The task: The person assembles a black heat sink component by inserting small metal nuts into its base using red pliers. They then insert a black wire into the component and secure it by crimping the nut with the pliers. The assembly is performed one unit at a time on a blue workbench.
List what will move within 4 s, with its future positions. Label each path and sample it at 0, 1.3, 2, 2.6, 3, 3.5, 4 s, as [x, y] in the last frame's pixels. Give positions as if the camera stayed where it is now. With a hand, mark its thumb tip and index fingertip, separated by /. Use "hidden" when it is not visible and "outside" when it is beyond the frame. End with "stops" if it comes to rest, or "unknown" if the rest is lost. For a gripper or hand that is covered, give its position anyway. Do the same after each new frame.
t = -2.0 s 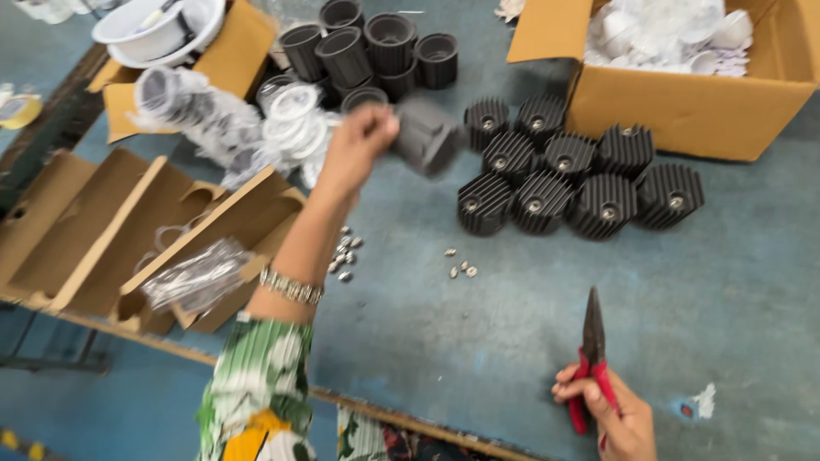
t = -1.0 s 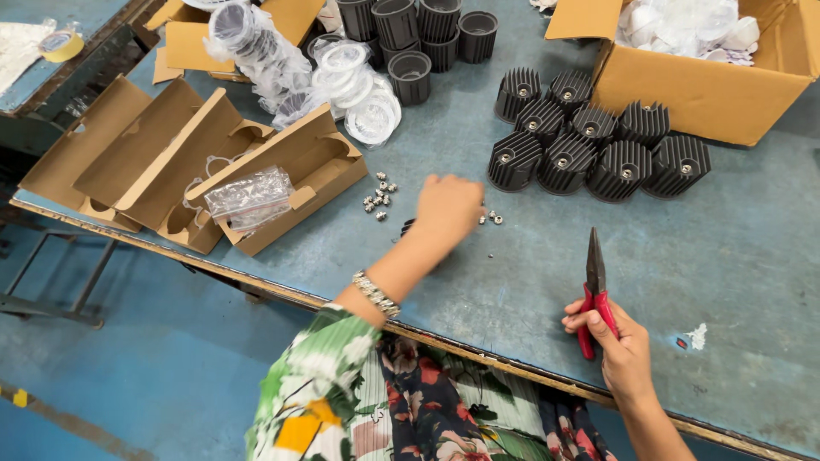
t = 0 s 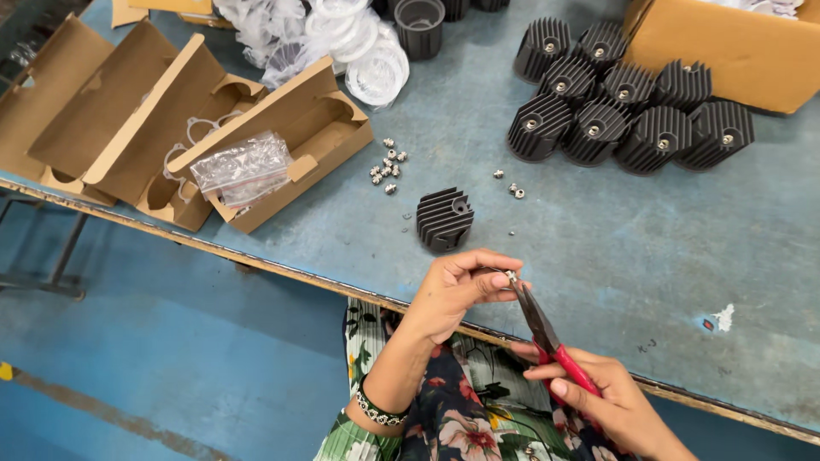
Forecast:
black finned heat sink: [445, 219] [445, 219] [449, 234] [458, 237] [465, 221] [478, 240] [475, 241]
red-handled needle-nose pliers: [550, 346] [547, 341] [551, 344] [559, 346] [557, 347] [544, 339] [542, 331]
left hand: [502, 277]/[515, 266] [460, 263]/[403, 199] [449, 257]/[416, 198] [442, 279]/[432, 179] [466, 222]/[460, 180] [444, 230]/[487, 215] [463, 248]/[486, 220]
right hand: [558, 383]/[532, 380] [550, 369]/[545, 379] [555, 371]/[547, 383] [561, 373]/[551, 380] [561, 378]/[548, 382] [539, 365]/[542, 364] [536, 355]/[540, 358]

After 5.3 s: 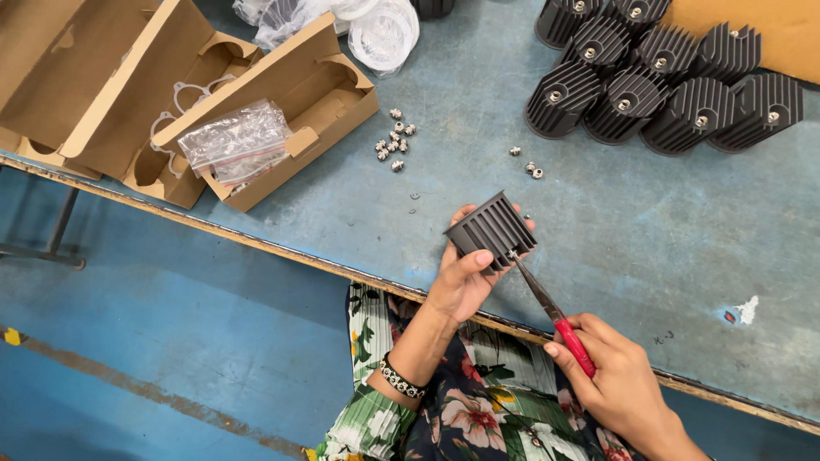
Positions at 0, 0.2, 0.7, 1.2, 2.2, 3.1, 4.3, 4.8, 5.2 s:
black finned heat sink: [491, 233] [491, 232] [490, 234] [484, 231] [483, 230] [446, 212] [476, 208] stops
red-handled needle-nose pliers: [557, 318] [557, 320] [562, 328] [540, 317] [550, 311] [598, 267] [654, 266] [613, 308] [597, 334]
small metal nut: [512, 254] [516, 255] [514, 257] [505, 256] [515, 248] [534, 246] hidden [571, 241] [552, 275]
left hand: [488, 256]/[478, 206] [490, 258]/[477, 207] [487, 256]/[485, 207] [475, 247]/[504, 209] [478, 243]/[482, 201] [481, 232]/[422, 195] [504, 161]/[507, 153] [565, 253]/[570, 234] [548, 286]/[562, 272]
right hand: [552, 348]/[560, 339] [559, 348]/[553, 359] [599, 322]/[616, 377] [582, 342]/[538, 364] [557, 343]/[541, 340] [628, 311]/[632, 278] [642, 316]/[621, 302] [618, 344]/[601, 339] [610, 368]/[594, 364]

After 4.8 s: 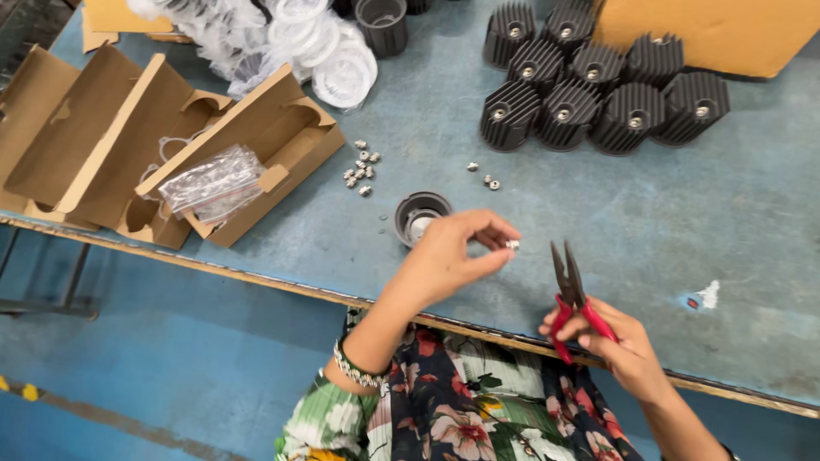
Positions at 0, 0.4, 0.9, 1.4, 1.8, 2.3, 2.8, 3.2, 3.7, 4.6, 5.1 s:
black finned heat sink: [422, 218] [422, 218] [422, 218] [422, 218] [416, 217] [413, 226] [411, 231] [399, 233] stops
red-handled needle-nose pliers: [574, 305] [558, 331] [561, 335] [560, 332] [551, 324] [522, 300] [493, 293] [481, 298] stops
small metal nut: [512, 245] [506, 278] [503, 284] [507, 278] [501, 270] [475, 247] [449, 241] [436, 246] stops
left hand: [508, 256]/[511, 238] [493, 287]/[506, 273] [490, 291]/[496, 285] [428, 258]/[403, 221] [441, 236]/[414, 190] [384, 214]/[438, 202] [369, 227]/[420, 201] [373, 229]/[398, 210] [381, 234]/[404, 213] [393, 239]/[399, 217] [392, 243]/[401, 214]
right hand: [582, 339]/[566, 336] [574, 362]/[559, 360] [577, 361]/[569, 355] [573, 351]/[575, 366] [566, 336]/[569, 359] [534, 316]/[537, 327] [502, 307]/[508, 322] [489, 311]/[494, 324] [489, 311]/[496, 322] [495, 313]/[502, 311] [511, 299]/[529, 344]

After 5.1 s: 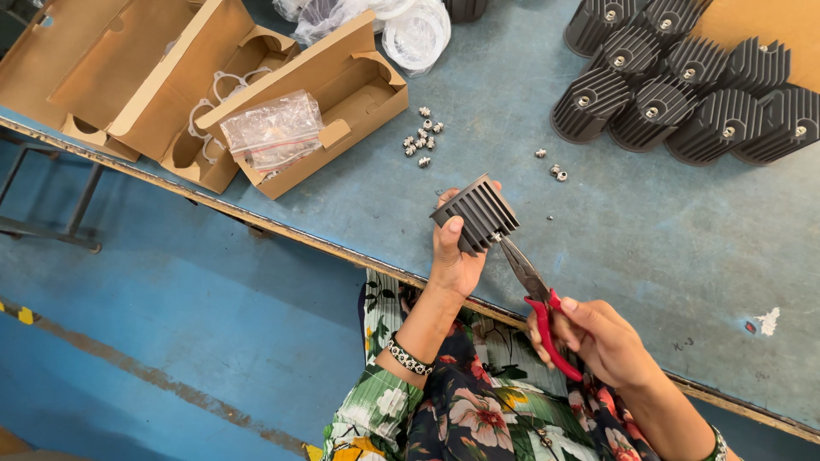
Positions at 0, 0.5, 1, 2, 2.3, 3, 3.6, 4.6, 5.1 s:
black finned heat sink: [475, 215] [473, 213] [468, 211] [458, 208] [458, 209] [452, 203] [466, 205] [491, 222] [477, 209]
red-handled needle-nose pliers: [541, 296] [538, 298] [523, 293] [588, 274] [588, 260] [614, 249] [630, 253] stops
small metal nut: [497, 237] [494, 234] [486, 234] [540, 226] [531, 235] [523, 229] [527, 228] [518, 238] [513, 229]
left hand: [458, 221]/[462, 192] [454, 219]/[459, 190] [443, 214]/[473, 186] [434, 213]/[448, 186] [433, 214]/[449, 185] [418, 209]/[451, 176] [442, 215]/[460, 178] [487, 250]/[461, 192] [454, 222]/[468, 178]
right hand: [572, 298]/[584, 346] [561, 294]/[584, 344] [560, 323]/[543, 346] [586, 300]/[603, 296] [597, 285]/[616, 271] [583, 256]/[606, 232] [536, 231]/[535, 219] [525, 248]/[526, 239] [522, 238]/[529, 223]

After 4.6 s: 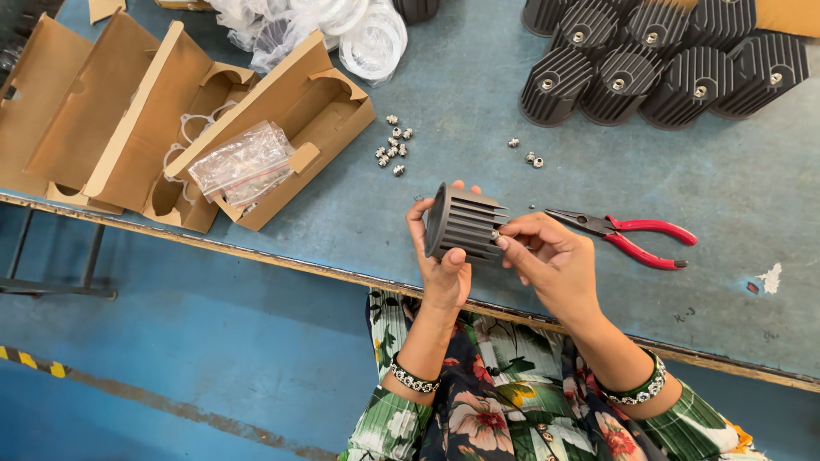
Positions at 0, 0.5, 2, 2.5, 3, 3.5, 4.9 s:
black finned heat sink: [464, 224] [451, 211] [453, 215] [453, 218] [453, 218] [452, 218] [480, 245]
small metal nut: [496, 234] [485, 228] [477, 221] [476, 226] [476, 228] [476, 227] [522, 247]
left hand: [461, 254]/[433, 197] [426, 229]/[440, 180] [428, 228]/[442, 185] [427, 233]/[452, 187] [429, 236]/[448, 188] [430, 236]/[449, 187] [443, 219]/[491, 242]
right hand: [504, 243]/[503, 234] [495, 235]/[499, 220] [486, 227]/[491, 218] [483, 233]/[490, 220] [482, 233]/[488, 220] [482, 234]/[487, 220] [527, 251]/[532, 238]

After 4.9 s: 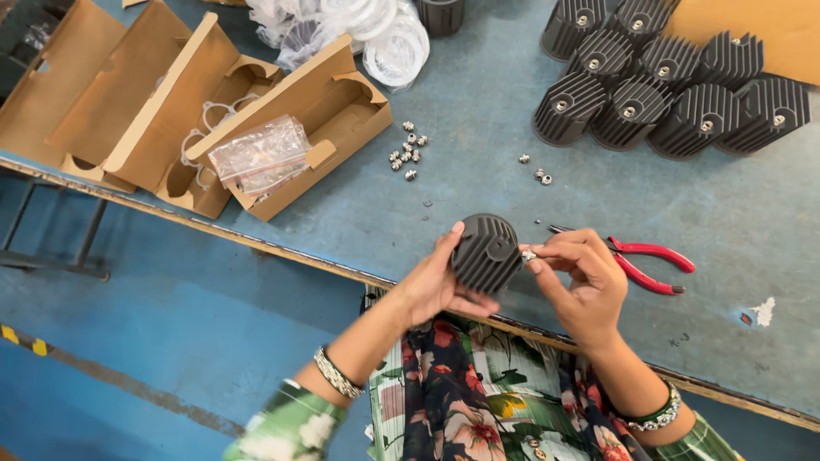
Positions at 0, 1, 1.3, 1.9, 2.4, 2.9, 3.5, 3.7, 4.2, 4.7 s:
small metal nut: [528, 256] [504, 245] stops
left hand: [452, 224]/[496, 250] [494, 280]/[464, 214] stops
right hand: [533, 261]/[538, 248] [517, 257]/[513, 242] [511, 255]/[507, 240] [515, 256]/[510, 243] stops

